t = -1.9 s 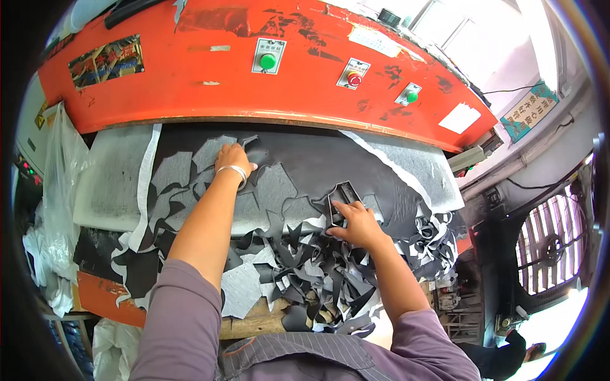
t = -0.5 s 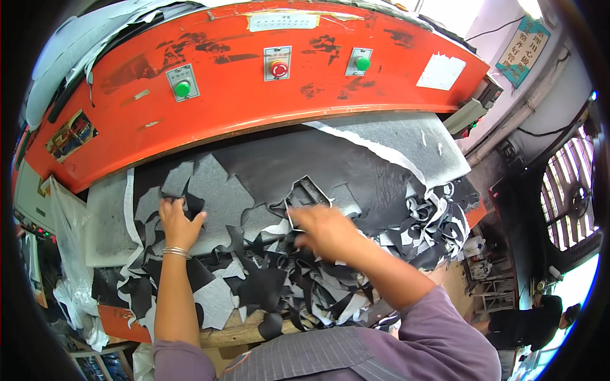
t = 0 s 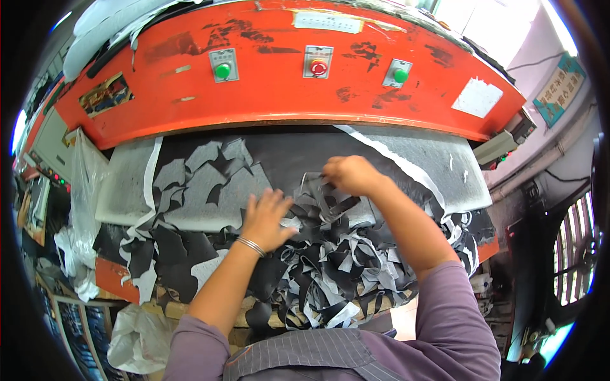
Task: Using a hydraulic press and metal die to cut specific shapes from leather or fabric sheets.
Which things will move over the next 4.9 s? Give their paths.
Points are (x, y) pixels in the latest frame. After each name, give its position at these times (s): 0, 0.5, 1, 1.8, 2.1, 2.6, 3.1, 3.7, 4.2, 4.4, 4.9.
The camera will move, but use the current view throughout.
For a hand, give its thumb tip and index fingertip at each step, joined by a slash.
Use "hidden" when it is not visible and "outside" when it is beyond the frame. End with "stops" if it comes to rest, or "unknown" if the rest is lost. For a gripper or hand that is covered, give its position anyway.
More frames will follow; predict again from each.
metal cutting die: (329, 195) (295, 171) (288, 174) (285, 181) (284, 183) hidden hidden (293, 179) (351, 173) (364, 183) (369, 171)
sliding press table with cutting board: (286, 210) (286, 210) (286, 210) (292, 219) (287, 223) (287, 223) (288, 237) (292, 209) stops
cut black leather piece: hidden hidden hidden hidden hidden hidden hidden hidden (300, 175) (303, 174) (257, 172)
left hand: (293, 232)/(290, 201) (285, 229)/(282, 218) (274, 201)/(269, 185) (274, 202)/(269, 185) (249, 190)/(246, 179) (220, 202)/(211, 216) (278, 320)/(272, 322) (304, 232)/(292, 216) (315, 212)/(288, 192) (311, 187)/(280, 172) (260, 173)/(256, 169)
right hand: (331, 181)/(330, 177) (305, 162)/(310, 166) (303, 205)/(308, 178) unknown

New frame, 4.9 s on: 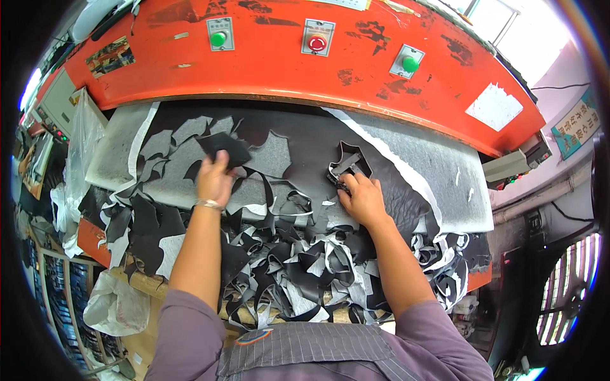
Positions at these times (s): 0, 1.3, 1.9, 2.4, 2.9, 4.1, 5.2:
metal cutting die: (349, 165) (308, 174) (306, 173) (306, 172) (300, 190) (300, 190) (364, 175)
sliding press table with cutting board: (286, 195) (286, 195) (286, 195) (274, 211) (236, 226) (287, 224) (317, 205)
cut black leather piece: (224, 150) (204, 202) stops
left hand: (226, 151)/(225, 146) (280, 201)/(277, 188) (273, 197)/(277, 188) (272, 198)/(277, 187) (179, 150)/(185, 152) (309, 329)/(297, 316) (322, 189)/(298, 158)
right hand: (341, 193)/(344, 183) (320, 212)/(323, 182) (319, 211)/(324, 187) (318, 210)/(324, 185) (455, 163)/(469, 138) (323, 308)/(323, 292) (373, 205)/(371, 189)

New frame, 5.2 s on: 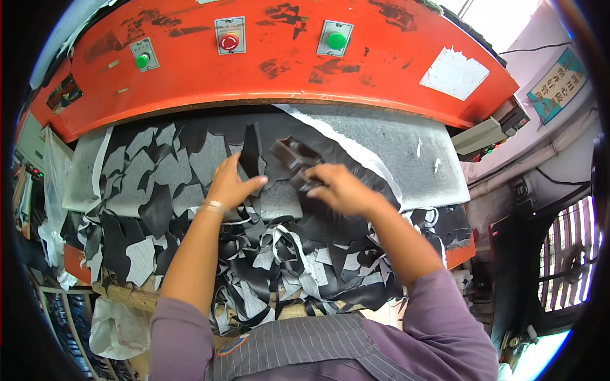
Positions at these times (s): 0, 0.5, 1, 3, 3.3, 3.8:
metal cutting die: (297, 162) (319, 156) (318, 156) (320, 167) (314, 166) (304, 200)
sliding press table with cutting board: (267, 200) (267, 200) (267, 200) (267, 200) (258, 200) (254, 202)
cut black leather piece: (250, 152) (249, 150) (229, 125) (185, 180) stops
left hand: (261, 182)/(238, 154) (270, 166)/(248, 150) (264, 146)/(242, 133) (297, 218)/(302, 201) (292, 222)/(297, 201) (88, 145)/(100, 149)
right hand: (310, 193)/(309, 176) (302, 186)/(314, 173) (312, 204)/(317, 167) (330, 193)/(337, 178) (326, 193)/(333, 169) (366, 116)/(382, 115)

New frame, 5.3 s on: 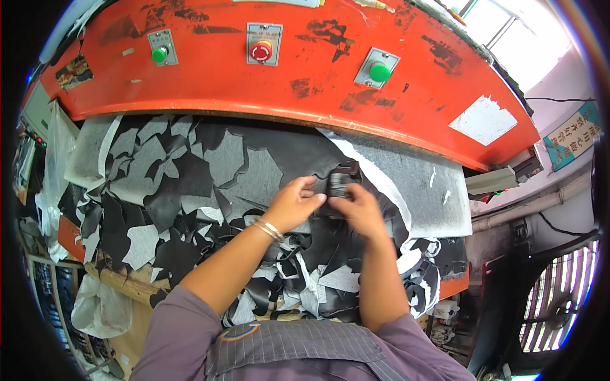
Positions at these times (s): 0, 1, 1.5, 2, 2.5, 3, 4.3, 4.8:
metal cutting die: (340, 186) (339, 178) (310, 167) (309, 161) (308, 160) hidden (309, 160) (353, 167)
sliding press table with cutting board: (262, 205) (262, 205) (262, 205) (262, 205) (260, 207) (250, 198) stops
cut black leather piece: (322, 195) (271, 256) (274, 247) (274, 247) (274, 247) (274, 247) (274, 247) (273, 255)
left hand: (325, 201)/(316, 182) (255, 280)/(244, 254) (294, 201)/(279, 172) (295, 194)/(283, 170) (293, 197)/(273, 170) (94, 119)/(101, 125) (284, 191)/(285, 186) (322, 207)/(317, 196)
right hand: (335, 204)/(340, 191) (365, 195)/(353, 188) (331, 184)/(328, 159) (324, 182)/(326, 161) (319, 186)/(324, 159) (375, 141)/(395, 137) (289, 193)/(306, 161) (348, 186)/(343, 150)

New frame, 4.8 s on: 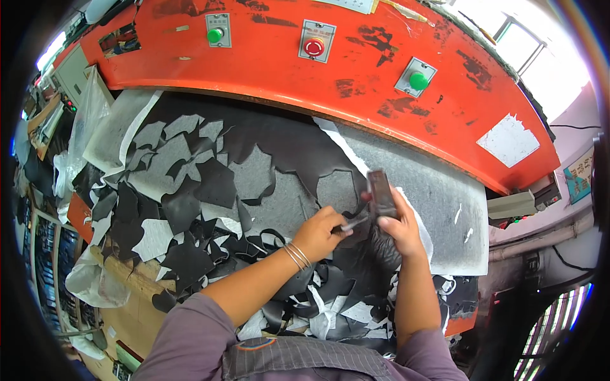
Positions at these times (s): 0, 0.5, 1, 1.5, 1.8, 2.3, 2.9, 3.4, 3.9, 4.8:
metal cutting die: (381, 198) (306, 155) (313, 153) (313, 154) (317, 152) hidden hidden hidden (307, 156) (413, 306)
sliding press table with cutting board: (276, 205) (276, 205) (276, 205) (276, 205) (282, 216) (254, 219) (260, 222) (264, 210) (270, 196) (270, 196)
cut black leather piece: (286, 274) (284, 282) (282, 290) (275, 298) stops
cut leather piece with pale backing: (355, 224) (333, 262) (319, 315) (316, 288) stops
left hand: (344, 234)/(340, 222) (309, 267)/(324, 260) (300, 318)/(318, 312) (301, 213)/(285, 172) (301, 210)/(285, 169) (186, 102)/(191, 99) (256, 339)/(250, 335) (267, 347)/(256, 341) (282, 188)/(280, 165) (331, 300)/(337, 290)
right hand: (375, 219)/(373, 179) (298, 176)/(306, 152) (325, 176)/(327, 156) (330, 177)/(337, 150) (331, 174)/(339, 149) (406, 129)/(423, 122) (284, 359)/(288, 339) (287, 359)/(291, 346) (294, 184)/(313, 158) (384, 312)/(409, 288)

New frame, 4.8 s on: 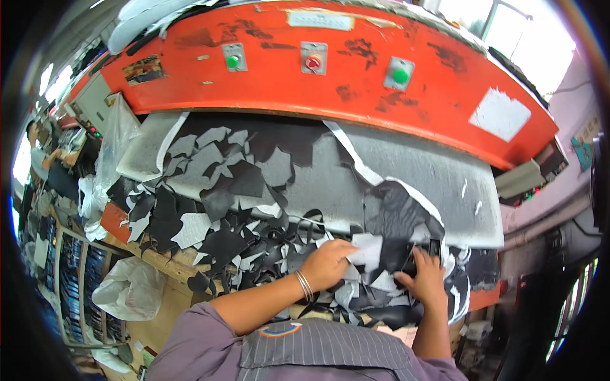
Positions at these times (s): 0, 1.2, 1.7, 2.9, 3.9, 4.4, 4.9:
metal cutting die: (422, 257) hidden (384, 258) stops
cut leather piece with pale backing: (336, 256) (336, 256) (336, 256) (326, 245) (281, 255) (213, 273) (215, 253)
cut black leather piece: (366, 251) (154, 217) (153, 206) (205, 190) (151, 167) (175, 236) (162, 237)
left hand: (348, 257)/(352, 249) (155, 208)/(152, 212) (159, 215)/(152, 215) (195, 188)/(196, 182) (147, 175)/(148, 163) (179, 236)/(172, 215) (160, 240)/(157, 223)
right hand: (399, 272)/(419, 248) (322, 209)/(343, 178) (231, 230)/(226, 193) (323, 238)/(351, 225) (284, 273)/(279, 250) (210, 266)/(220, 219) (213, 244)/(220, 232)

